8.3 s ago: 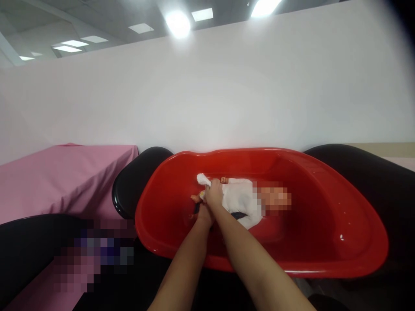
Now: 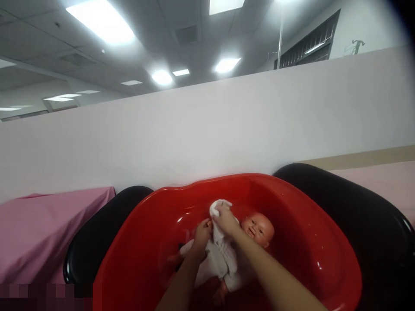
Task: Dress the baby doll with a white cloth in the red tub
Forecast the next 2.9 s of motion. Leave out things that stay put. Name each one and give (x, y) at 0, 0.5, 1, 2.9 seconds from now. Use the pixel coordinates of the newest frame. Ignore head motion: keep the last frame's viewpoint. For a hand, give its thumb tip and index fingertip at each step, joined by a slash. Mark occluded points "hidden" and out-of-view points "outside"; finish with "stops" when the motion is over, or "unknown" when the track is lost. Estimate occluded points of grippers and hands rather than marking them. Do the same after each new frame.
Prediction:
white cloth: (220, 230) (213, 246) (211, 237) (217, 253)
baby doll with white body: (219, 257) (224, 249) (225, 236) hidden
left hand: (214, 225)/(215, 222) (209, 221)/(212, 222) (209, 217)/(211, 219) unknown
right hand: (216, 214)/(214, 211) (204, 225)/(206, 229) (218, 231)/(208, 221) (217, 228)/(211, 224)

